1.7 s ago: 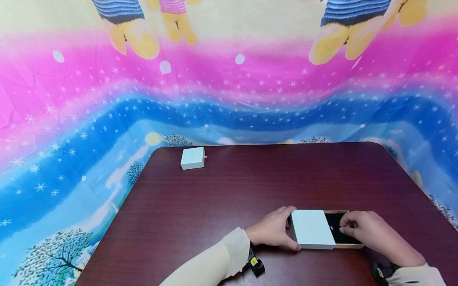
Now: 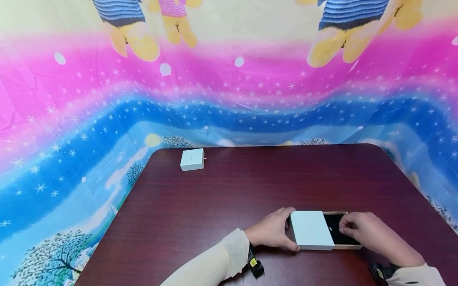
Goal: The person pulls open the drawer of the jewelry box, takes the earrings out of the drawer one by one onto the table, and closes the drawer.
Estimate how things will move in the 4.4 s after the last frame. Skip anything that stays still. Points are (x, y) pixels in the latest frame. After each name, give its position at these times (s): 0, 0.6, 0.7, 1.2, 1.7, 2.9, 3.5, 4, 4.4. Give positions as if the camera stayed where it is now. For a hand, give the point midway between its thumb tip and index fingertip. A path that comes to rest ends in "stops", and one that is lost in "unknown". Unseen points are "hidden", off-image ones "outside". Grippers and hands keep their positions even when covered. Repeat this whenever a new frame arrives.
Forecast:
small silver earring: (340, 228) (340, 229) (340, 229) (339, 228) (341, 227) (346, 223) (350, 222) (355, 220) (359, 217)
right hand: (344, 233) (345, 233) (345, 233) (344, 232) (345, 229) (350, 226) (353, 225) (359, 221) (361, 217)

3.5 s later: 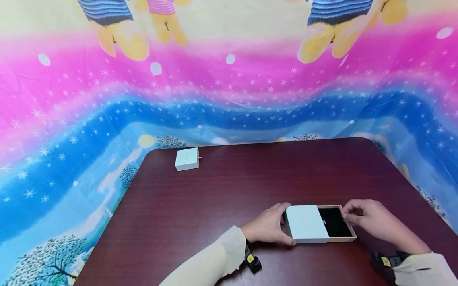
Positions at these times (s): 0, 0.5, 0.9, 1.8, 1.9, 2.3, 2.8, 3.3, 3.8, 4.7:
small silver earring: (343, 214) (348, 212) (352, 210) (356, 208) (356, 208) (357, 208) (357, 209) (355, 210) stops
right hand: (346, 218) (352, 213) (354, 209) (360, 210) (359, 209) (361, 208) (363, 210) (359, 210) stops

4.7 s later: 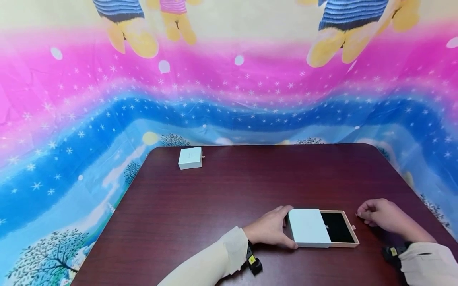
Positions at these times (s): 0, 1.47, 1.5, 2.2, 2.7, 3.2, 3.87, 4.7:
right hand: (362, 215) (348, 214) (348, 214) (339, 218) (335, 222) (331, 224) (328, 227) (330, 230)

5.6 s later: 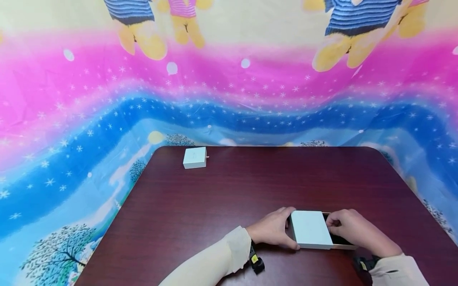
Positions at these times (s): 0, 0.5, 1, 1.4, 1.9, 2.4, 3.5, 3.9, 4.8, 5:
small silver earring: (328, 226) (328, 226) (328, 226) (329, 227) (332, 226) (337, 227) (349, 225) (353, 226) (356, 229) (359, 230)
right hand: (332, 231) (332, 230) (332, 231) (333, 231) (336, 231) (341, 231) (354, 229) (357, 230) (362, 234) (364, 234)

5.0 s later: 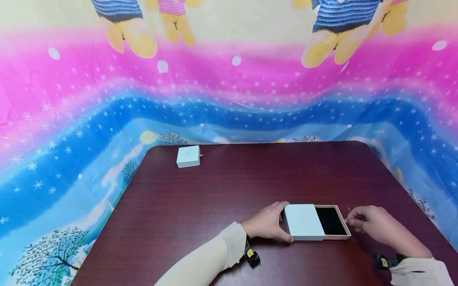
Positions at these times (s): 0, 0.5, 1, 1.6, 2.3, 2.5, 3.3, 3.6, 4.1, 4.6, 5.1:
small silver earring: (348, 221) (354, 222) stops
right hand: (353, 224) (359, 221) (362, 221) (364, 224) (363, 225) (363, 226) (363, 226) (363, 226) (362, 226) (362, 226) (362, 221)

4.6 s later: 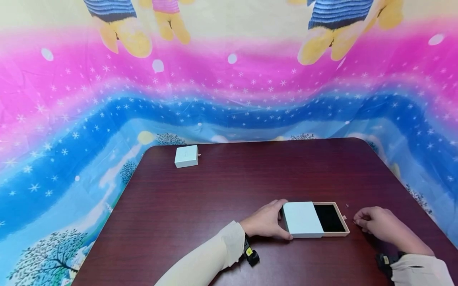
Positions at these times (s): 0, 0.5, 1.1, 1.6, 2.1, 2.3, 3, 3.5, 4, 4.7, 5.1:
left hand: (294, 220) (294, 220) (294, 220) (294, 220) (294, 220) (294, 220) (295, 220) (297, 222) (299, 221) (304, 220) (305, 220)
right hand: (360, 223) (360, 218) (351, 213) (344, 211) (342, 213) stops

